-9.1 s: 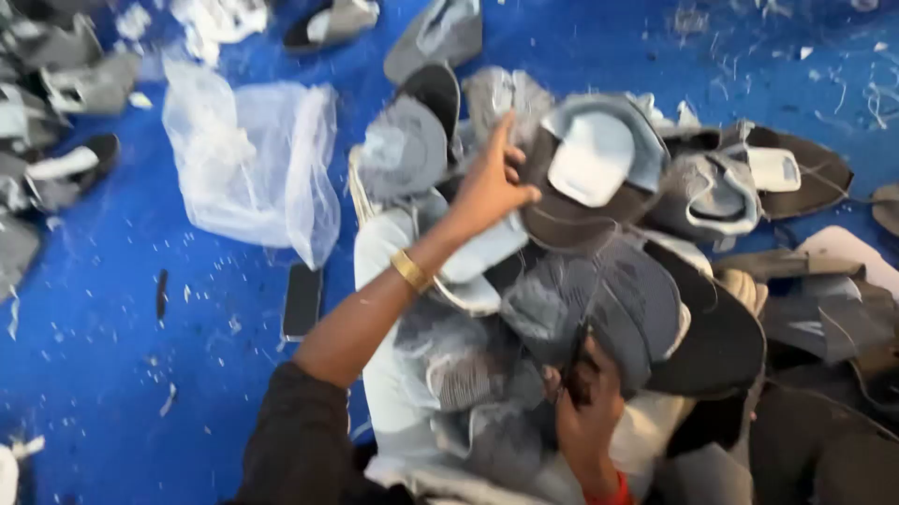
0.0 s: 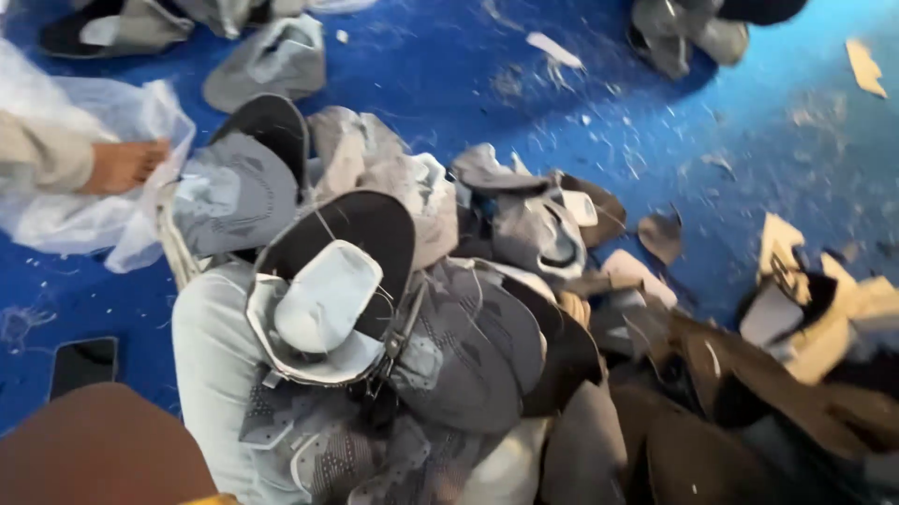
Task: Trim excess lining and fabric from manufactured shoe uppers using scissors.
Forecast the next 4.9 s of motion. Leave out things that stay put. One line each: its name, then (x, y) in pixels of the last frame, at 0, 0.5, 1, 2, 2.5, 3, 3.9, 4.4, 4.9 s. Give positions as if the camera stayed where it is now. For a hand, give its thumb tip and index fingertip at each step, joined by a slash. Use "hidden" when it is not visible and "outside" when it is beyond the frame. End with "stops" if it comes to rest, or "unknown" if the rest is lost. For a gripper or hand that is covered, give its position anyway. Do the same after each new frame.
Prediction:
black-handled scissors: (395, 351) (395, 351) (395, 351) (420, 396) (457, 397) (471, 398) (372, 346) (376, 386) (449, 403)
grey knit shoe upper with pale blue lining: (334, 288) (334, 288) (334, 288) (370, 322) (398, 331) (353, 297) (271, 332) (275, 325) (279, 318)

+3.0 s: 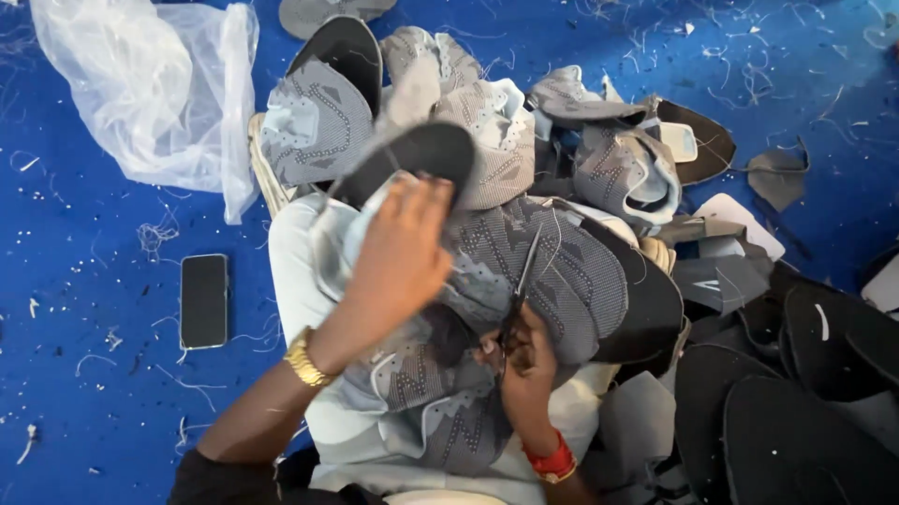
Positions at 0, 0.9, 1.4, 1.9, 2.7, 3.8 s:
black-handled scissors: (514, 309) (413, 256) (418, 296) (492, 314) (498, 326) (516, 355)
grey knit shoe upper with pale blue lining: (393, 203) (311, 239) (315, 230) (319, 223) (375, 258) (456, 241)
left hand: (445, 261)/(447, 185) (256, 274)/(295, 229) unknown
right hand: (491, 343)/(518, 304) (447, 326)/(405, 264) (459, 319)/(405, 278) (493, 344)/(494, 297) (477, 361)/(505, 316) (539, 384)/(513, 349)

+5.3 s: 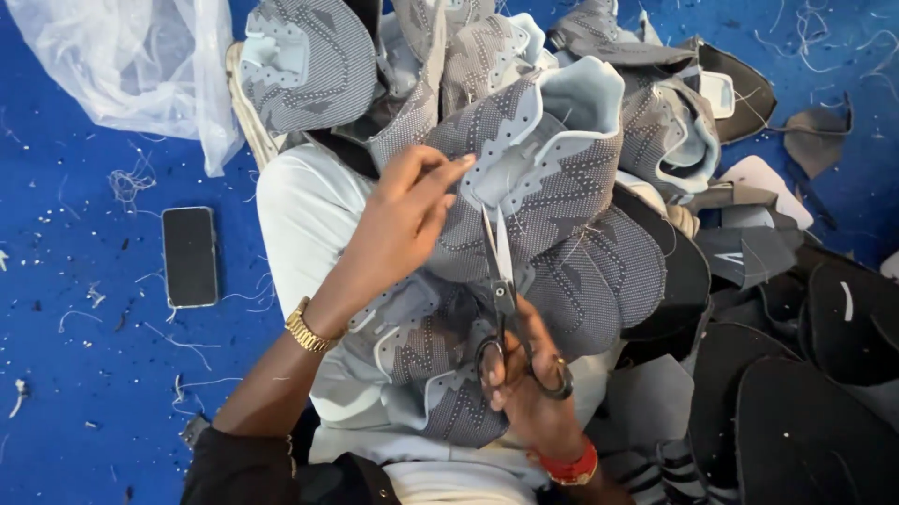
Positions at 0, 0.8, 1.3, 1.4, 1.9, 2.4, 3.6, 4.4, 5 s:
black-handled scissors: (504, 297) (511, 290) (538, 293) (542, 290) (526, 299) (540, 343) (501, 319) (496, 315) (490, 315)
grey knit shoe upper with pale blue lining: (523, 168) (530, 176) (529, 172) (541, 162) (524, 169) (537, 112) (487, 203) (501, 192) (502, 189)
left hand: (449, 202)/(471, 159) (441, 185)/(441, 182) (465, 197)/(449, 145) (480, 210)/(451, 140) (472, 217)/(407, 146) (496, 273)/(554, 240) (453, 242)/(458, 234) (459, 246)/(477, 222) (459, 236)/(462, 233)
right hand: (549, 355)/(506, 295) (529, 351)/(513, 287) (576, 354)/(542, 291) (566, 353)/(546, 289) (522, 349)/(535, 291) (495, 394)/(552, 347) (475, 376)/(515, 317) (528, 375)/(502, 325) (506, 371)/(495, 323)

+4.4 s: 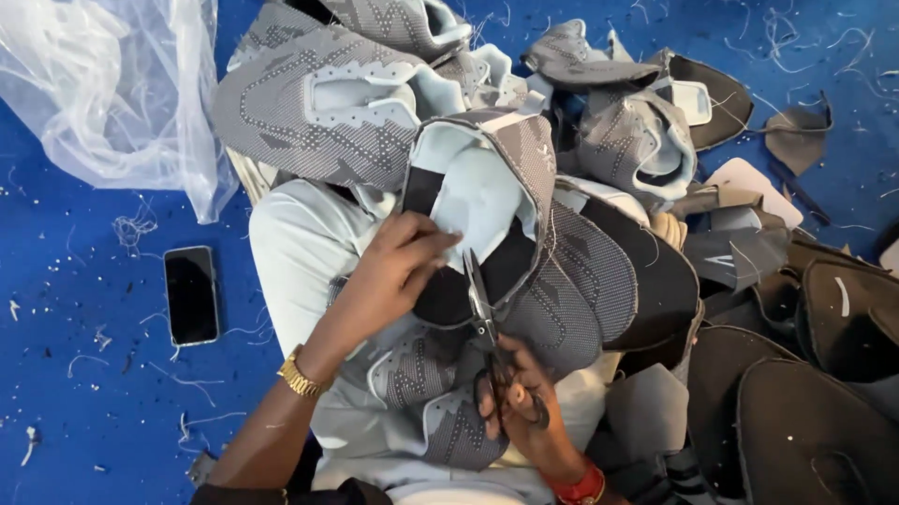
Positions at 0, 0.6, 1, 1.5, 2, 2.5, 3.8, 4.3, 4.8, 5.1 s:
black-handled scissors: (486, 331) (480, 331) (476, 321) (473, 316) (484, 324) (495, 297) (490, 285) (494, 279) stops
left hand: (441, 265)/(457, 240) (442, 256)/(443, 252) (416, 246)/(433, 206) (419, 250)/(423, 246) (416, 222)/(411, 210) (456, 216)/(456, 209) (465, 206)/(458, 193) (458, 201)/(455, 192) (447, 203)/(454, 177) (449, 199)/(450, 176)
right hand: (521, 388)/(494, 341) (499, 386)/(487, 338) (513, 375)/(485, 330) (515, 366)/(485, 333) (497, 386)/(492, 329) (519, 355)/(501, 310) (510, 334)/(497, 295) (507, 333)/(506, 293) (525, 321)/(513, 286) (510, 319)/(511, 287)

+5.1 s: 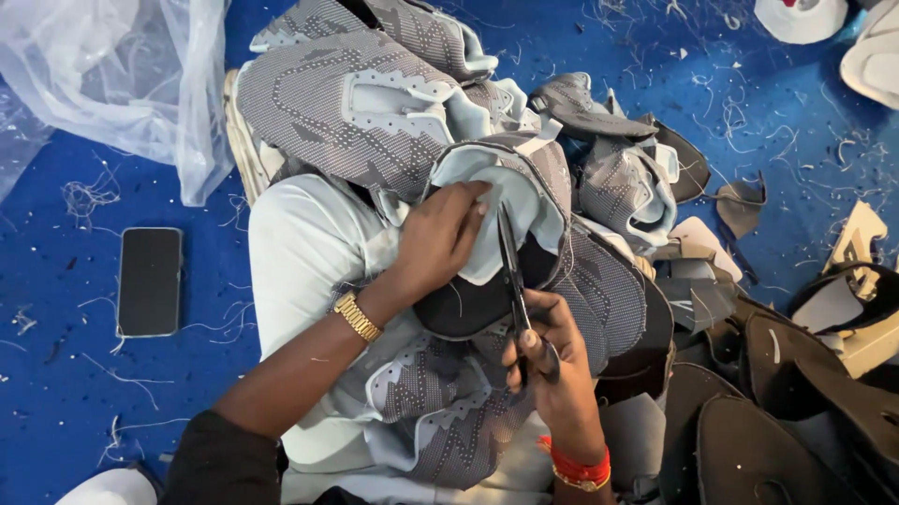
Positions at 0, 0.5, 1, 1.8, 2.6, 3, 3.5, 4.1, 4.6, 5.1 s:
black-handled scissors: (514, 285) (516, 279) (519, 292) (509, 291) (497, 301) (499, 311) (495, 338) (533, 314) (499, 323) (515, 343)
grey knit shoe upper with pale blue lining: (492, 231) (495, 232) (492, 233) (491, 231) (497, 240) (495, 239) (543, 216) (512, 225) (507, 223) (490, 200)
left hand: (480, 209)/(485, 188) (482, 210)/(485, 184) (488, 215)/(490, 209) (487, 211)/(488, 206) (477, 213)/(476, 207) (489, 229)/(471, 186) (523, 175)/(528, 136) (460, 282)/(468, 270) (484, 299)/(476, 253) (478, 288)/(478, 257)
right hand: (527, 329)/(522, 301) (530, 323)/(521, 289) (556, 344)/(528, 306) (551, 329)/(519, 299) (487, 351)/(502, 313) (472, 355)/(503, 318) (484, 369)/(514, 339) (501, 358)/(538, 322) (489, 371)/(511, 323) (489, 408)/(526, 351)

